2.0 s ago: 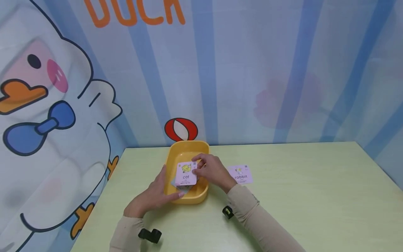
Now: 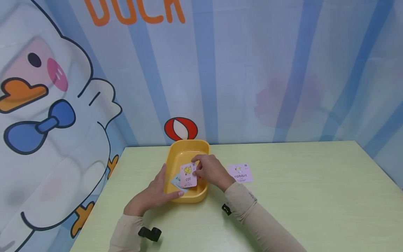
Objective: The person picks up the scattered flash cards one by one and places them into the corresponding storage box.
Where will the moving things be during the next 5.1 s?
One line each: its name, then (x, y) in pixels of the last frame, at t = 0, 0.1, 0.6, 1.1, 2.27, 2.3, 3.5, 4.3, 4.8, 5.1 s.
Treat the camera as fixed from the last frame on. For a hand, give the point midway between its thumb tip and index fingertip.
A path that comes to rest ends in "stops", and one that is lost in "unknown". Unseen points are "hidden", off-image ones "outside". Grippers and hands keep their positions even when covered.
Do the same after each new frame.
right hand: (193, 165) (193, 165) (193, 166) (194, 165) (203, 162) (203, 162) (226, 173) (239, 185) (240, 189) (241, 192)

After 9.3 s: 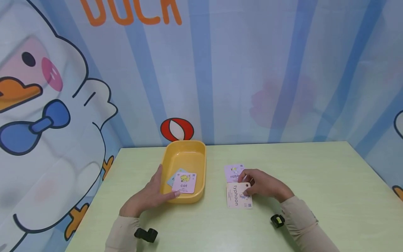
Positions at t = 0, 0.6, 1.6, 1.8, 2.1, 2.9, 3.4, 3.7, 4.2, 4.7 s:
beige typhoon flash card: (239, 195) (239, 194) (238, 192) stops
right hand: (238, 184) (237, 183) (236, 181) (236, 180) (235, 180) stops

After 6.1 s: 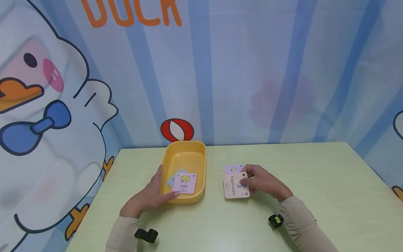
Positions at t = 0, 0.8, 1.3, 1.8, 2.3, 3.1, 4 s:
beige typhoon flash card: (237, 185) (236, 184) (236, 183) (235, 182) (236, 177) (237, 170) (237, 167)
right hand: (237, 175) (237, 174) (237, 174) (236, 173) (236, 169) (238, 162) (238, 159)

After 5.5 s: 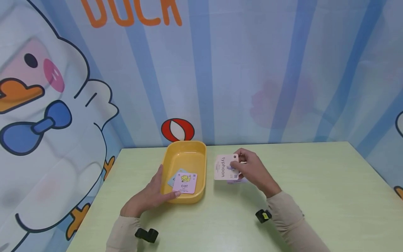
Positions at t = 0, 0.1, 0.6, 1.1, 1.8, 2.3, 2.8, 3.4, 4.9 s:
beige typhoon flash card: (227, 167) (226, 167) (221, 167) (216, 169) (210, 170) (206, 170) (201, 171) (196, 170) (190, 170)
right hand: (229, 159) (228, 159) (223, 160) (219, 161) (213, 162) (209, 163) (205, 164) (201, 163) (196, 162)

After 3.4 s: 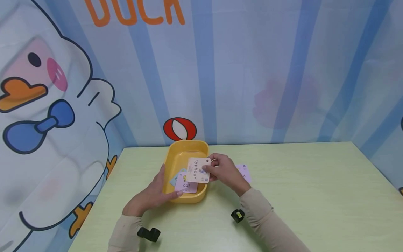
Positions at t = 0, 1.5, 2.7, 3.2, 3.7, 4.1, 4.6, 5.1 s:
beige typhoon flash card: (198, 170) (192, 169) (189, 168) (189, 170) (188, 183) stops

